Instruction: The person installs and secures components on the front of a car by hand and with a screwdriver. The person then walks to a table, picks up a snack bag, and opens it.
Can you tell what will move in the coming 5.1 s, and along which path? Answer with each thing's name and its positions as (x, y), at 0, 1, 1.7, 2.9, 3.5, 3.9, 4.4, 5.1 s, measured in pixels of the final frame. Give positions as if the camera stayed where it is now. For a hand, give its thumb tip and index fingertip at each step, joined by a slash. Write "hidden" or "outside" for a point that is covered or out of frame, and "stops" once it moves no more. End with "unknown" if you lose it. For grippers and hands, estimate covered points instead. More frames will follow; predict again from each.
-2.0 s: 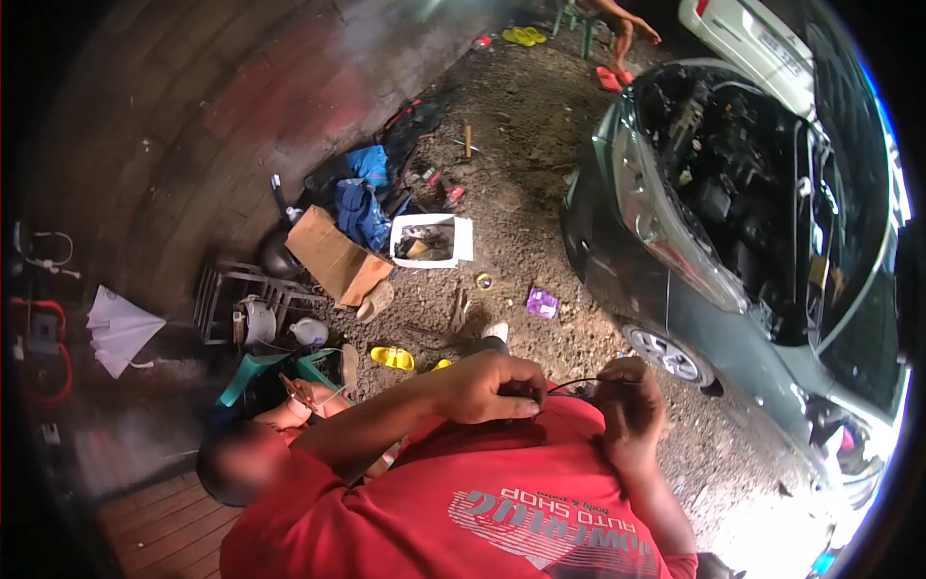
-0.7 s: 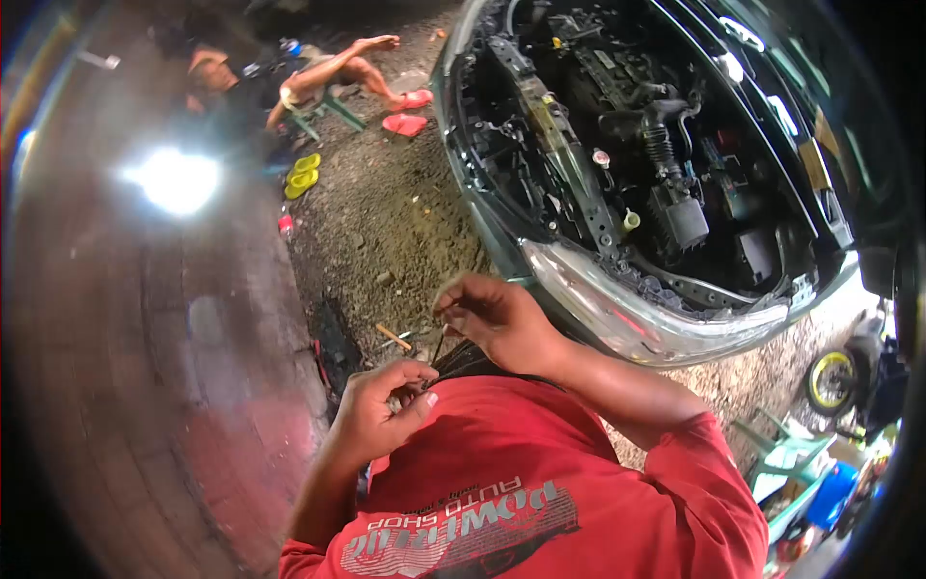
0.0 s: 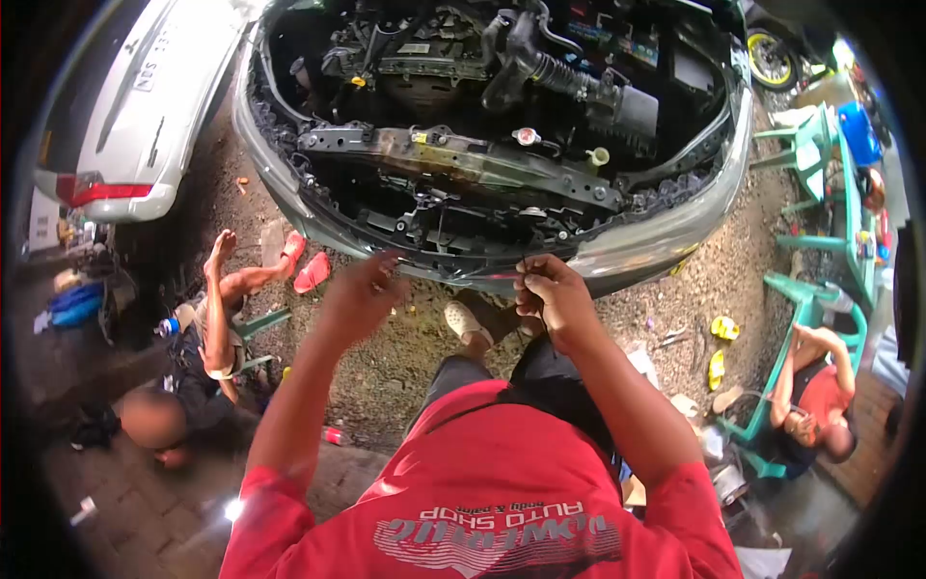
left hand: (405, 288)/(398, 256) (380, 107)/(371, 99) (412, 107)/(405, 112) stops
right hand: (528, 277)/(520, 269) (458, 225)/(454, 227) (478, 251)/(474, 244) (485, 232)/(479, 234) (485, 234)/(482, 235) (481, 238)/(480, 238) (491, 228)/(472, 226) (489, 225)/(485, 224)

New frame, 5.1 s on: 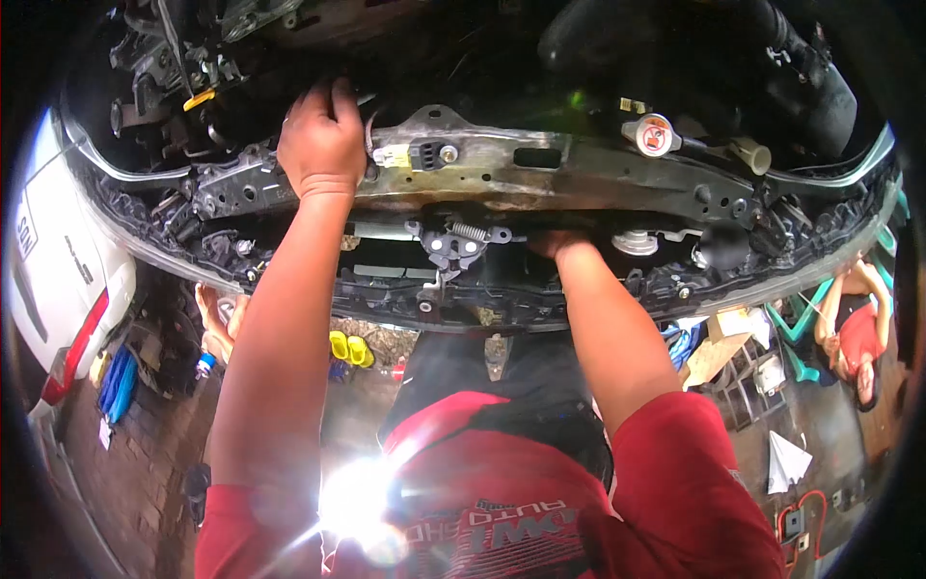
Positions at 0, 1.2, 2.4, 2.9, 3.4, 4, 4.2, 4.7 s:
left hand: (344, 84)/(335, 82) (311, 76)/(294, 72) (342, 80)/(326, 84) (346, 84)/(338, 94) stops
right hand: (539, 193)/(528, 179) (563, 276)/(551, 271) (551, 263)/(547, 258) (540, 273)/(538, 261) (538, 259)/(533, 259) (532, 218)/(524, 209) (530, 209)/(521, 206) (541, 193)/(527, 192)

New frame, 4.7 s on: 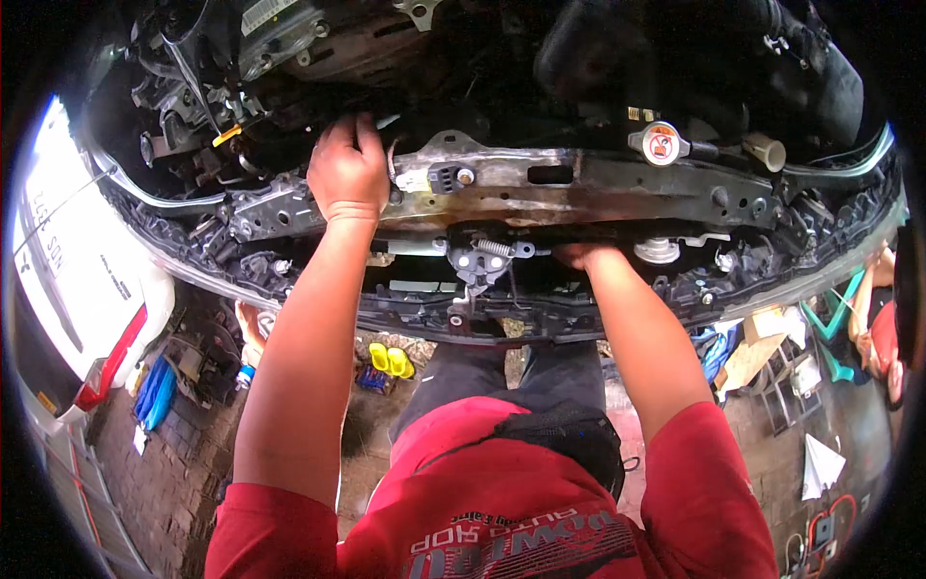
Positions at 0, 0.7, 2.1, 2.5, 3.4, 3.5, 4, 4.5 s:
left hand: (366, 118)/(360, 122) (367, 118)/(360, 127) (363, 116)/(357, 120) (363, 115)/(356, 125) (448, 247)/(442, 234) (485, 258)/(473, 241) (505, 236)/(492, 235) (521, 239)/(506, 234)
right hand: (567, 203)/(554, 203) (564, 203)/(543, 204) (548, 207)/(531, 210) (549, 208)/(533, 211) (525, 204)/(511, 209) (523, 204)/(509, 208) (519, 208)/(507, 214) (504, 258)/(500, 261)

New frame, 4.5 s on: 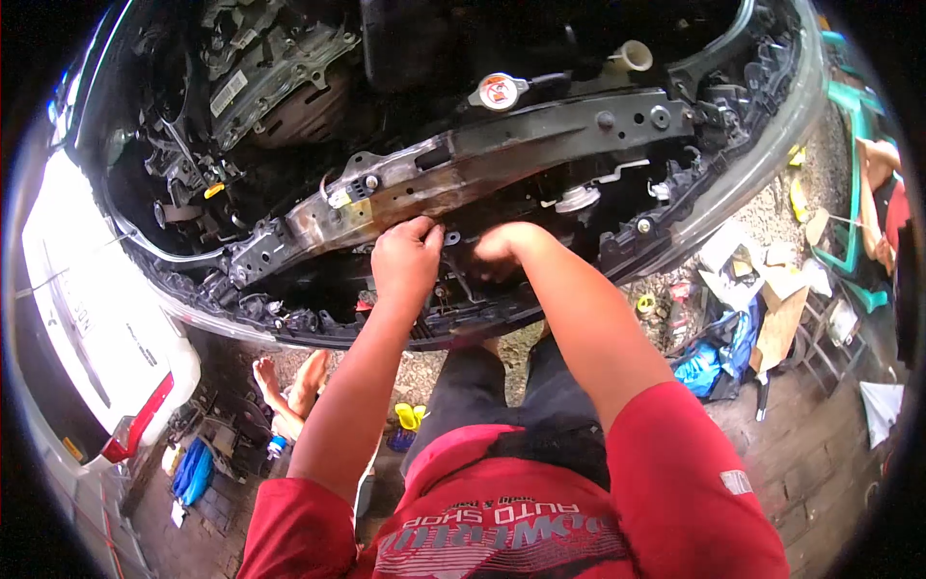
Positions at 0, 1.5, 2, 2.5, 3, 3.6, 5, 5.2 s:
left hand: (442, 227)/(431, 228) (471, 228)/(465, 220) (465, 235)/(463, 223) (448, 251)/(444, 234) (453, 258)/(445, 238) (446, 245)/(451, 240) (454, 241)/(447, 241) (455, 241)/(450, 241)
right hand: (460, 265)/(461, 273) (485, 237)/(475, 222) (475, 237)/(465, 226) (462, 228)/(466, 222) (486, 205)/(494, 216) (486, 210)/(495, 218) (480, 244)/(478, 236) (479, 243)/(477, 234)

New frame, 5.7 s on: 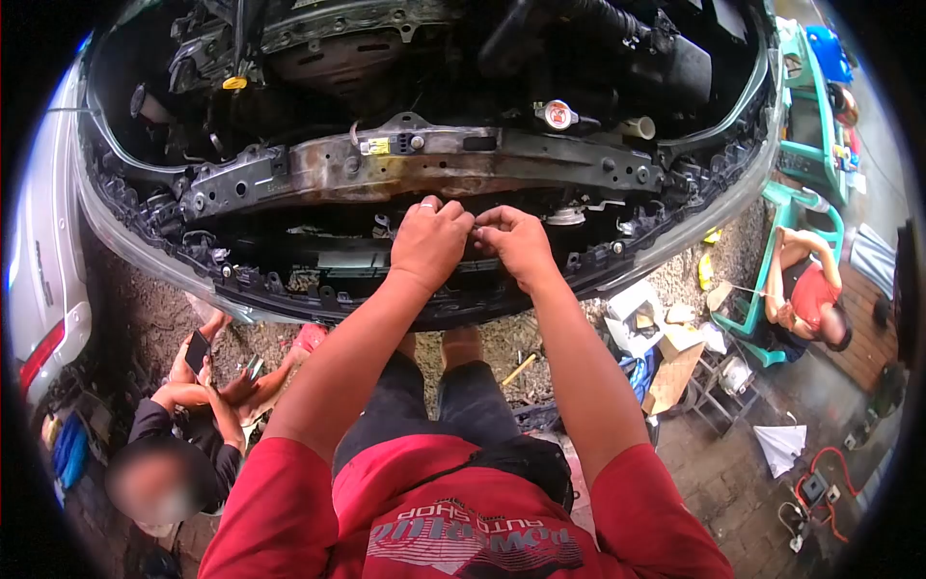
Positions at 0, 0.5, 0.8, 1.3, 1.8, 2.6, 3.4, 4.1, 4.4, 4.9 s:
black cable tie: (475, 227) (475, 227) (475, 225) (472, 224) (473, 224) (472, 227) (465, 234) stops
left hand: (460, 229)/(462, 226) (462, 226)/(460, 225) (463, 225)/(461, 223) (462, 224)/(461, 221) (463, 225)/(462, 223) (464, 231)/(467, 216) (449, 235)/(432, 216) (453, 239)/(438, 212) stops

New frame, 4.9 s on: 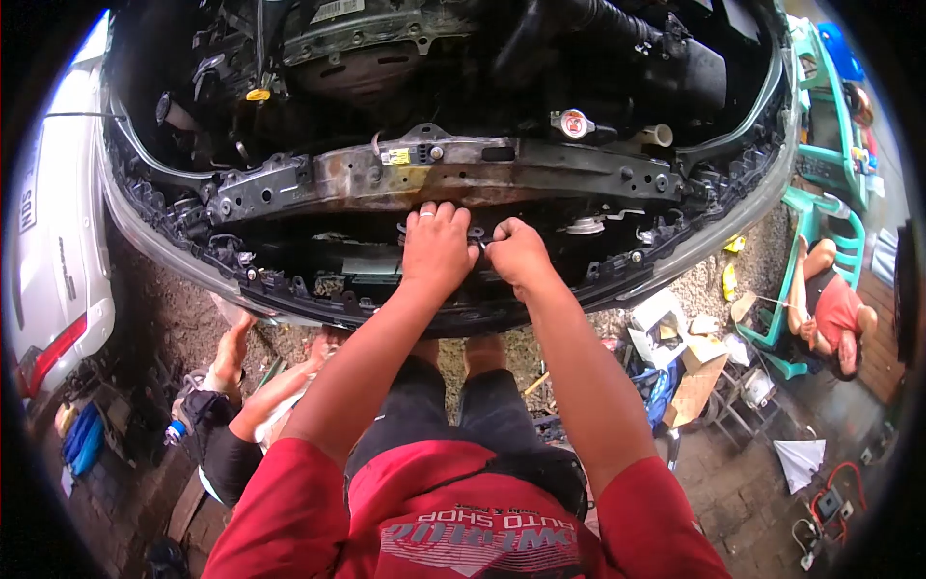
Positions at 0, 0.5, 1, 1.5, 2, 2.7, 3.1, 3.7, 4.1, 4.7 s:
right hand: (493, 250)/(496, 241) (500, 235)/(507, 225) (506, 231)/(511, 226) (490, 264)/(490, 262) (491, 248)/(501, 251) (489, 258)/(497, 263) (493, 262)/(494, 261) (500, 257)/(503, 256) (497, 263)/(502, 265) (478, 258)/(481, 264)

